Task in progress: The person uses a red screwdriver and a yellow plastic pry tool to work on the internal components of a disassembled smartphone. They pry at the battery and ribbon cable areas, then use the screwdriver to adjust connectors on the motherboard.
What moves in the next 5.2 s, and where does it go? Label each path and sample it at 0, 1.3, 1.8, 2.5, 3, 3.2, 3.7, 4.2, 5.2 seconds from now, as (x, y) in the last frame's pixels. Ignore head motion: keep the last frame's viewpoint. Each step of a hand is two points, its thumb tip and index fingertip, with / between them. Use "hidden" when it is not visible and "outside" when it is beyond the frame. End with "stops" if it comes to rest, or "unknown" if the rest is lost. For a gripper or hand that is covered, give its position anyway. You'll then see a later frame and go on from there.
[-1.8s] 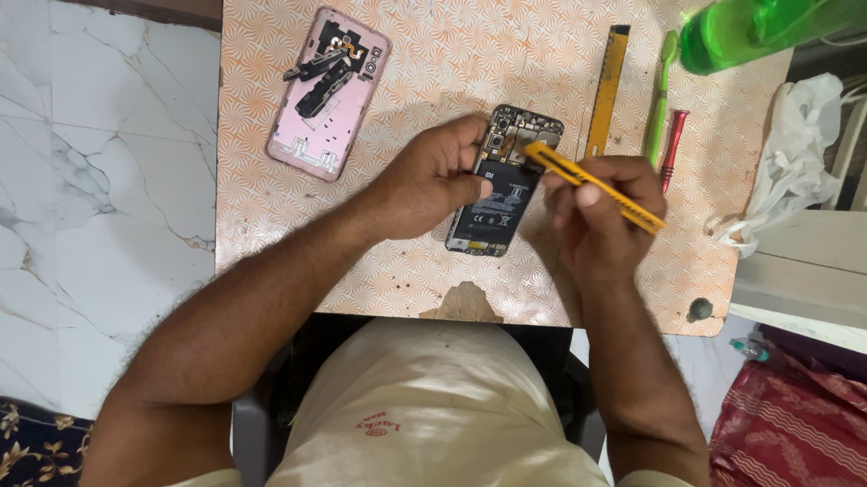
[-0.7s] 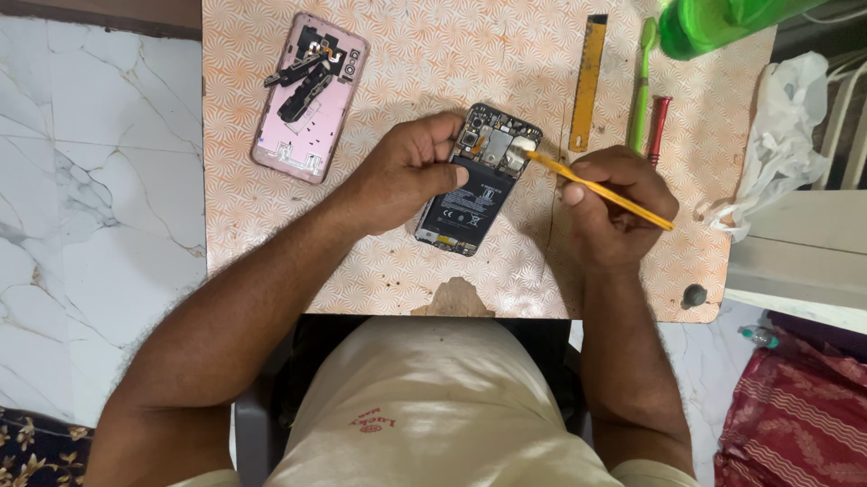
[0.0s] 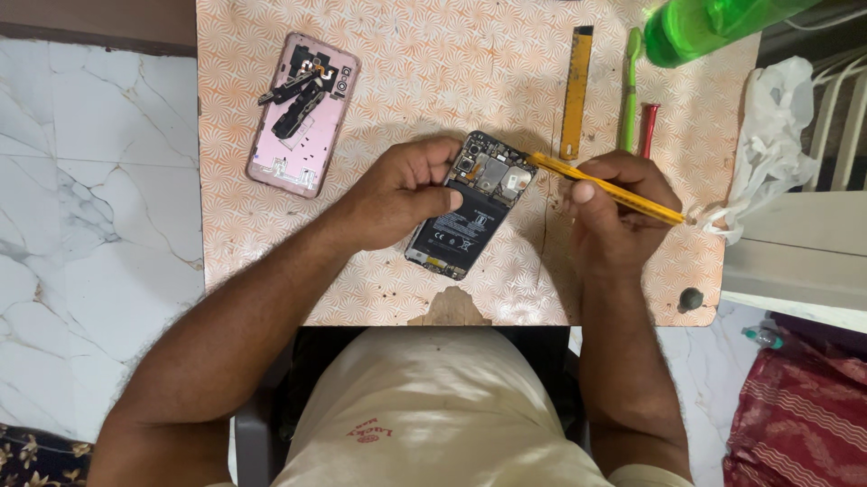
opened smartphone with exposed battery: (473, 206) (473, 219) stops
yellow utility knife pry tool: (604, 187) (595, 199) (587, 195) (594, 173) (591, 170) (591, 169) (614, 176) (627, 193) (637, 195)
left hand: (457, 203)/(486, 171) (463, 217)/(495, 173) (463, 218)/(496, 176) (464, 222)/(498, 185) (463, 220)/(496, 179) (465, 220)/(499, 180) (461, 223)/(490, 200) (461, 217)/(489, 194) (458, 219)/(485, 194)
right hand: (585, 187)/(598, 172) (563, 194)/(583, 185) (558, 188)/(574, 180) (578, 171)/(582, 168) (580, 165)/(578, 163) (582, 167)/(581, 160) (599, 174)/(600, 166) (605, 190)/(611, 178) (611, 189)/(624, 178)

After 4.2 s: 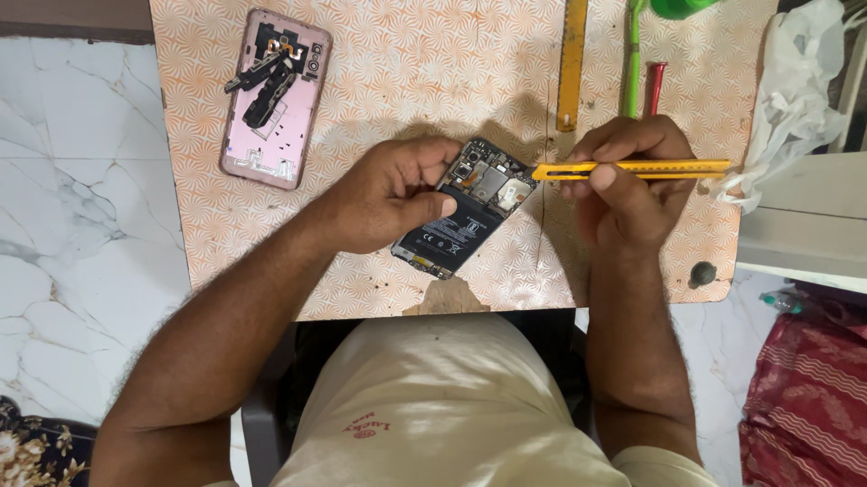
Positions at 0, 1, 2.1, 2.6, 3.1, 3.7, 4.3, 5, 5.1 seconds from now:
opened smartphone with exposed battery: (465, 208) (466, 207) (465, 197) (466, 196) (468, 197) (463, 191) (451, 162) stops
yellow utility knife pry tool: (630, 170) (641, 172) (640, 171) (634, 158) (623, 146) (620, 168) (531, 183) stops
left hand: (451, 205)/(480, 178) (449, 206)/(477, 178) (448, 195)/(474, 157) (448, 195)/(474, 157) (452, 191)/(474, 159) (445, 188)/(474, 147) (435, 159)/(457, 107) stops
right hand: (605, 168)/(612, 154) (612, 167)/(627, 153) (612, 164)/(626, 153) (612, 157)/(619, 152) (611, 141)/(610, 149) (593, 164)/(611, 155) (506, 169)/(516, 171) stops

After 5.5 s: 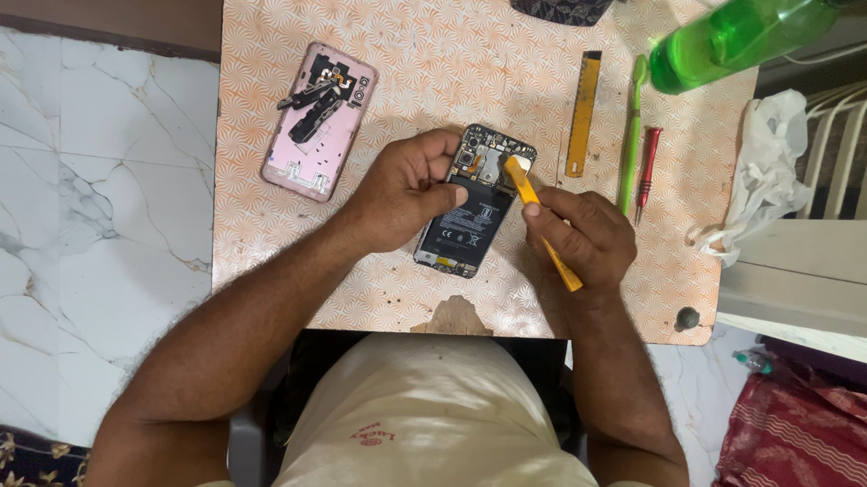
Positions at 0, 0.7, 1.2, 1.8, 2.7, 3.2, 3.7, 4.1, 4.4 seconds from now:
yellow utility knife pry tool: (542, 222) (529, 223) (526, 223) (522, 222) (574, 212) (602, 211) stops
right hand: (523, 203)/(527, 211) (516, 213)/(513, 210) (514, 214)/(511, 211) (508, 217)/(505, 212) (554, 199)/(572, 197) (588, 202)/(599, 193) stops

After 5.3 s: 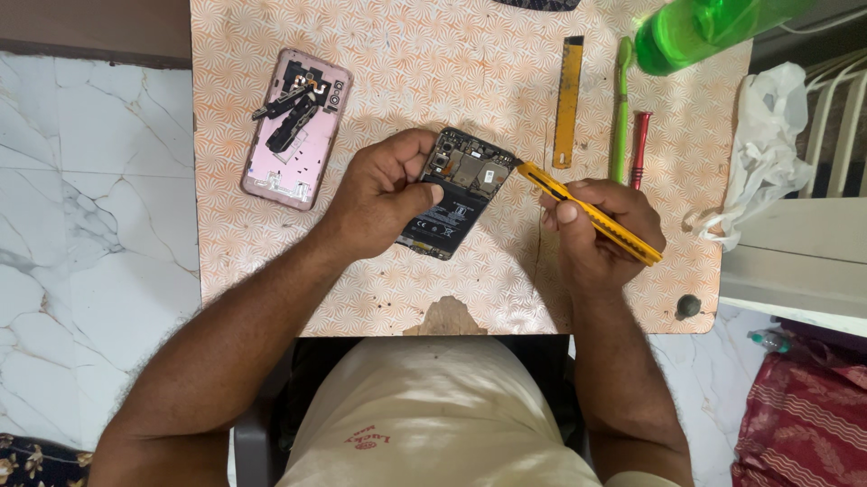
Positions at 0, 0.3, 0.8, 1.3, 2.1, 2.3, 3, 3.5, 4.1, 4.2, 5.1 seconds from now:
opened smartphone with exposed battery: (455, 193) (454, 193) (456, 196) (458, 199) (458, 213) (461, 218) (451, 218) stops
yellow utility knife pry tool: (588, 211) (585, 205) (592, 188) (592, 181) (601, 191) (586, 201) (588, 179) (589, 180) (577, 153) (577, 149) (563, 139)
left hand: (434, 194)/(456, 155) (435, 194)/(454, 145) (438, 197)/(459, 153) (441, 198)/(464, 158) (443, 209)/(470, 168) (442, 215)/(470, 172) (434, 220)/(468, 168) (432, 219)/(466, 167) (431, 221)/(468, 171) (433, 219)/(469, 167) (436, 217)/(467, 159)
right hand: (572, 202)/(580, 193) (572, 201)/(580, 187) (590, 185)/(588, 171) (598, 178)/(589, 166) (585, 193)/(587, 182) (560, 204)/(569, 184) (568, 184)/(575, 166) (566, 187)/(576, 163) (562, 162)/(558, 155) (564, 156)/(558, 153) (563, 145)/(553, 146)

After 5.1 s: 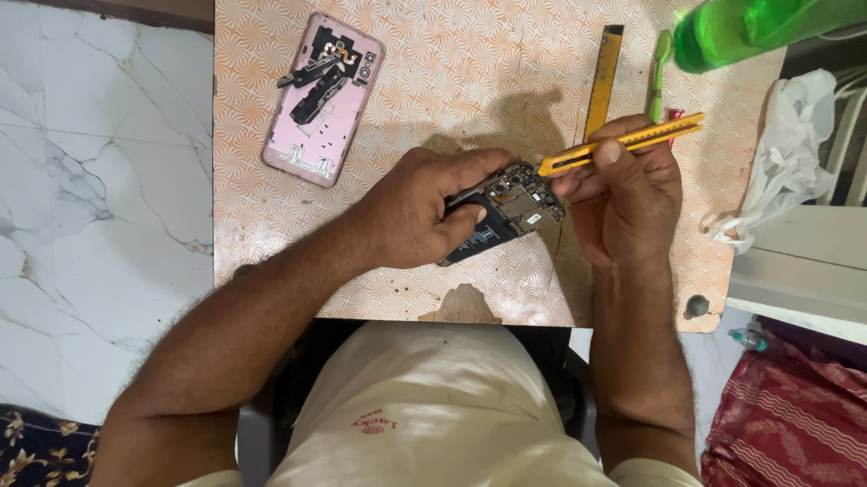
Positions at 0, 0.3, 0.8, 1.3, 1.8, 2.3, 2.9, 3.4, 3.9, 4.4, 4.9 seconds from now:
opened smartphone with exposed battery: (493, 215) (491, 219) (481, 206) (484, 206) (485, 208) (467, 201) (468, 195) (455, 199) (446, 202) (466, 197) (485, 199)
yellow utility knife pry tool: (620, 143) (638, 145) (676, 160) (680, 217) (674, 223) (680, 227) (675, 210) stops
red screwdriver: (673, 116) (673, 116) (673, 116) (673, 116) (673, 116) (673, 116) (666, 166) (360, 329) outside outside (612, 133)
left hand: (476, 211)/(514, 154) (475, 213)/(517, 169) (472, 197)/(506, 154) (471, 200)/(503, 154) (470, 200)/(500, 152) (465, 191)/(489, 148) (465, 184)/(484, 149) (484, 167)/(506, 139) (471, 164)/(473, 142) (468, 182)/(480, 153) (479, 190)/(504, 153)
right hand: (612, 147)/(599, 146) (627, 147)/(619, 135) (648, 161)/(659, 140) (667, 250)/(682, 201) (599, 276)/(654, 220) (632, 240)/(672, 212) (663, 165)/(687, 121) (653, 129)/(635, 122) (80, 474)/(120, 453) outside/(264, 480) (609, 120)/(663, 74)

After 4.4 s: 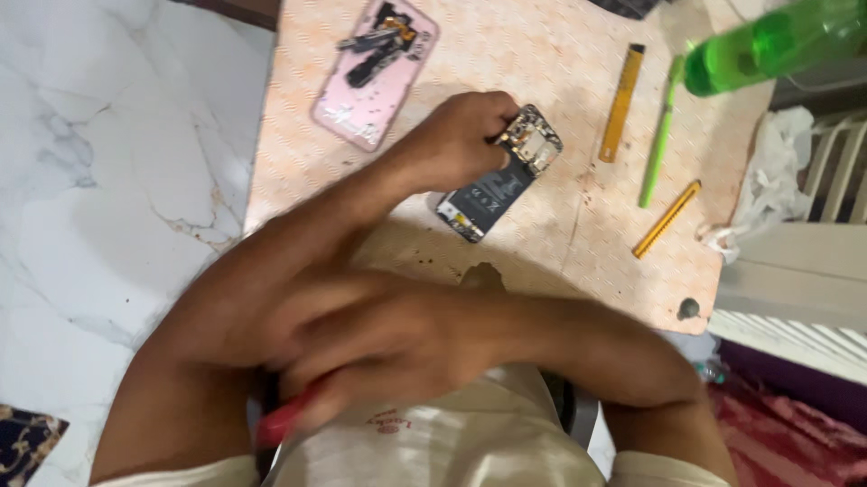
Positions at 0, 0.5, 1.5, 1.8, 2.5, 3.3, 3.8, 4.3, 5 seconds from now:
opened smartphone with exposed battery: (499, 173) (519, 174) (532, 161) (535, 161) (544, 166) (540, 171) (546, 168) (540, 173) (541, 180)
red screwdriver: (291, 413) (692, 73) (708, 68) (696, 80) (689, 102) (668, 111) (669, 111) (669, 109) (677, 105)
left hand: (503, 157)/(516, 133) (514, 165)/(541, 134) (512, 156)/(548, 125) (518, 153)/(552, 124) (524, 158)/(556, 118) (525, 161)/(559, 122) (523, 161)/(558, 130) (525, 161)/(559, 127) (527, 171)/(563, 130)
right hand: (342, 406)/(314, 392) (647, 103)/(697, 68) (666, 111)/(714, 56) (637, 123)/(691, 73) (599, 160)/(602, 118) (584, 152)/(589, 128) (582, 162)/(593, 127) (584, 157)/(591, 130) (587, 153)/(591, 132)

